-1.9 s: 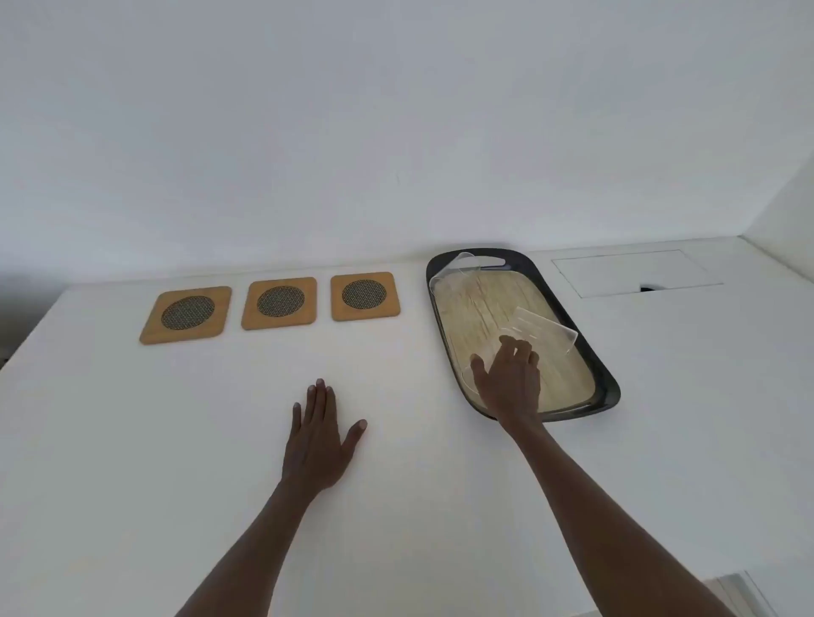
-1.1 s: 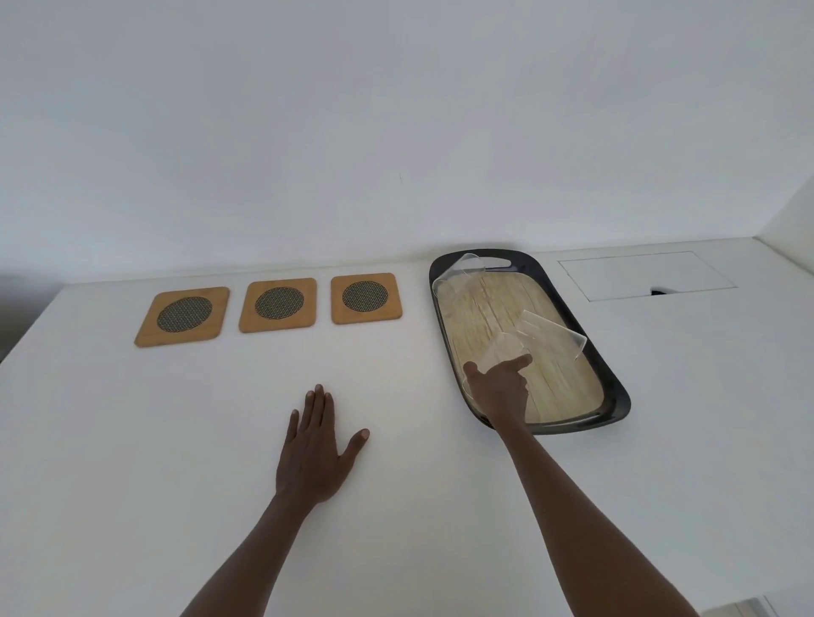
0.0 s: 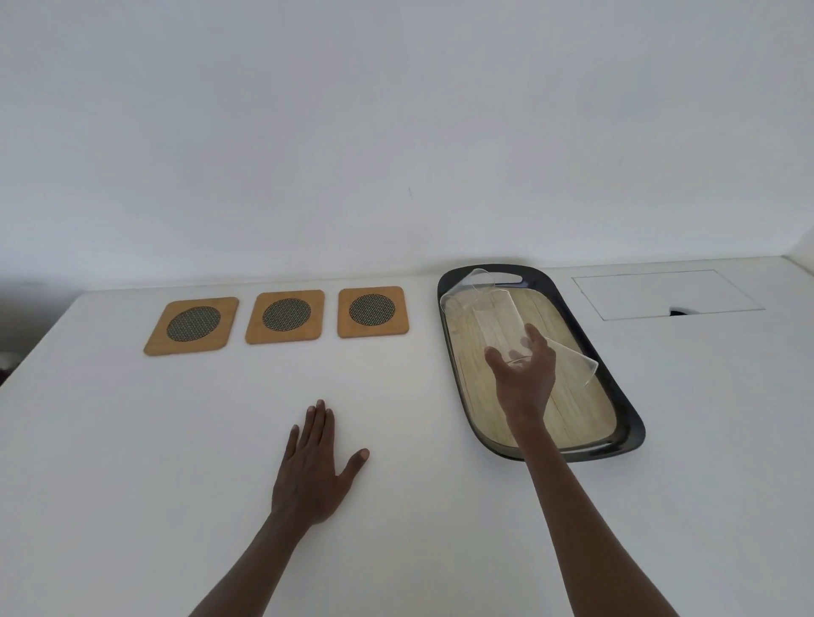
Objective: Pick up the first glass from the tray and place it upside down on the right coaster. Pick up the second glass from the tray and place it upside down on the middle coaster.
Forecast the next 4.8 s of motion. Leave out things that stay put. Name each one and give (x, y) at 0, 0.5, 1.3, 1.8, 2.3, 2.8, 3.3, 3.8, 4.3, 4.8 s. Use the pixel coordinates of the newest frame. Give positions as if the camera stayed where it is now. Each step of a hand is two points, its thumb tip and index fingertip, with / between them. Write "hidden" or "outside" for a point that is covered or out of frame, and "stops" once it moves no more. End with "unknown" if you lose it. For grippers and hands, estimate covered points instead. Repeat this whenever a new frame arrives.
clear drinking glass: (501, 327) (499, 320) (485, 299) (431, 276) (382, 276) (368, 286) stops
left hand: (361, 450)/(323, 407) (360, 451)/(323, 408) (348, 413)/(313, 376) (342, 397)/(306, 368) (343, 395)/(306, 366) (342, 393)/(306, 365) (343, 392)/(306, 365) (342, 393)/(307, 365) (342, 396)/(306, 368) (392, 420)/(356, 384)
right hand: (485, 350)/(523, 326) (486, 337)/(526, 317) (474, 312)/(515, 286) (420, 285)/(457, 257) (370, 277)/(399, 246) (354, 284)/(380, 257) (354, 286)/(380, 260) (365, 264)/(397, 254) (433, 299)/(451, 288) (523, 335)/(538, 319)

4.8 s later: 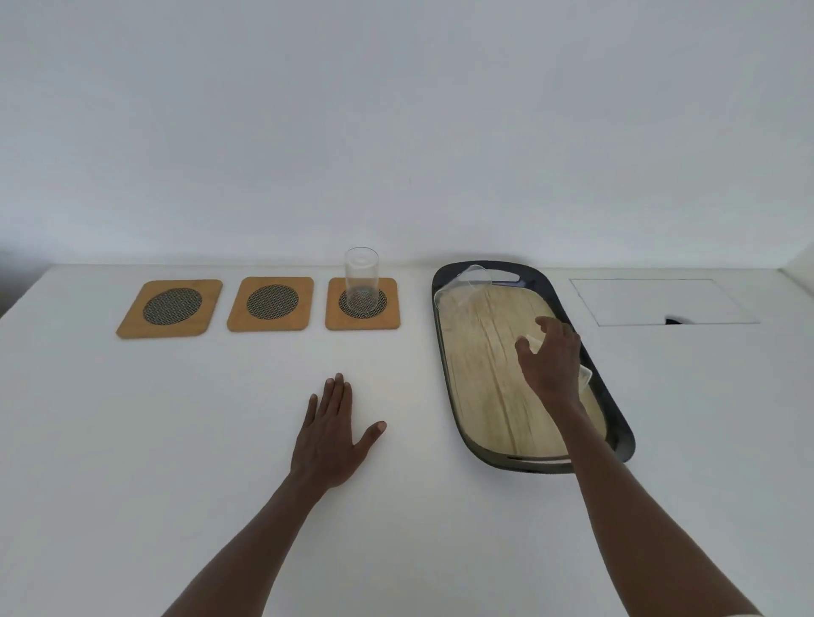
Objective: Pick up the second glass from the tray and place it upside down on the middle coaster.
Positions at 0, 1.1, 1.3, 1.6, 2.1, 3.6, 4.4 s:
clear drinking glass: (557, 361) (548, 368) (542, 361) (535, 340) (525, 329) (506, 315) (350, 278)
left hand: (379, 422)/(343, 381) (388, 430)/(350, 387) (388, 430)/(351, 386) (389, 431)/(351, 387) (389, 430)/(351, 386) (381, 427)/(347, 385) (255, 388)/(220, 361)
right hand: (520, 339)/(536, 324) (536, 392)/(565, 361) (531, 384)/(560, 358) (519, 360)/(557, 342) (516, 344)/(554, 326) (497, 322)/(543, 302) (336, 289)/(373, 249)

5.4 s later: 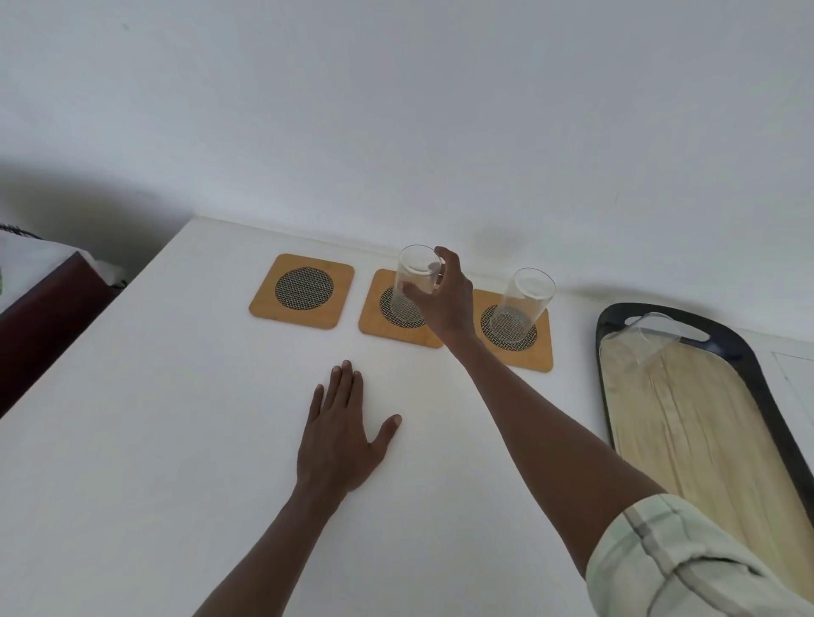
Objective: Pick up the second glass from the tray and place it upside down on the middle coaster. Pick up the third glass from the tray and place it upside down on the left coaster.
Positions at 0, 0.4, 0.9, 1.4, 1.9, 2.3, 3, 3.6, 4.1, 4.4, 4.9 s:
clear drinking glass: (642, 340) (642, 340) (642, 340) (642, 340) (642, 340) (642, 340) (642, 340) (642, 340) (646, 339) (654, 341) (684, 367)
left hand: (393, 412)/(352, 369) (395, 414)/(352, 368) (394, 414)/(353, 368) (395, 414)/(353, 370) (408, 421)/(360, 370) (503, 456)/(455, 387) (546, 455)/(503, 391) stops
right hand: (399, 285)/(435, 252) (399, 283)/(432, 249) (394, 284)/(436, 249) (439, 303)/(459, 291) (525, 360)/(522, 361) (622, 388)/(613, 394) (703, 394)/(688, 397) (642, 327)/(688, 348) (615, 332)/(667, 355) (621, 334)/(657, 360) (654, 386)/(701, 391)

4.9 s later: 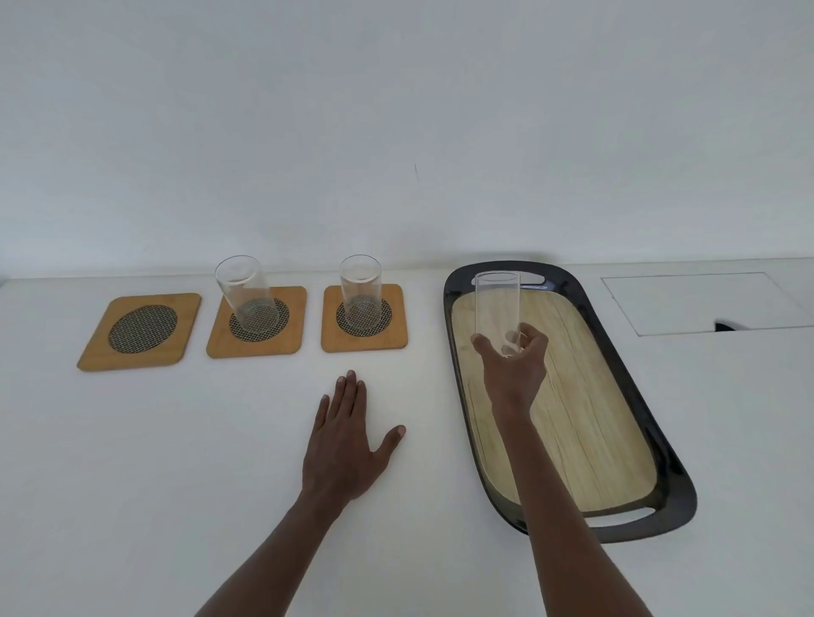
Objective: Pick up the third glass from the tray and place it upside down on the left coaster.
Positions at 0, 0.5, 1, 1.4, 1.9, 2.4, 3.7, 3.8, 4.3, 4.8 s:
clear drinking glass: (497, 312) (512, 325) (526, 334) (490, 355) (405, 376) (279, 386) (93, 308) (89, 300) (96, 301) (99, 306)
left hand: (399, 426)/(357, 378) (400, 430)/(357, 380) (388, 460)/(351, 400) (364, 484)/(331, 425) (285, 491)/(252, 440) (167, 483)/(136, 439) (82, 434)/(52, 406) stops
right hand: (475, 336)/(518, 329) (499, 353)/(540, 331) (524, 361)/(565, 332) (484, 387)/(528, 346) (400, 410)/(456, 361) (274, 410)/(337, 361) (79, 325)/(127, 265) (74, 315)/(120, 259) (77, 306)/(123, 260) (76, 314)/(123, 269)

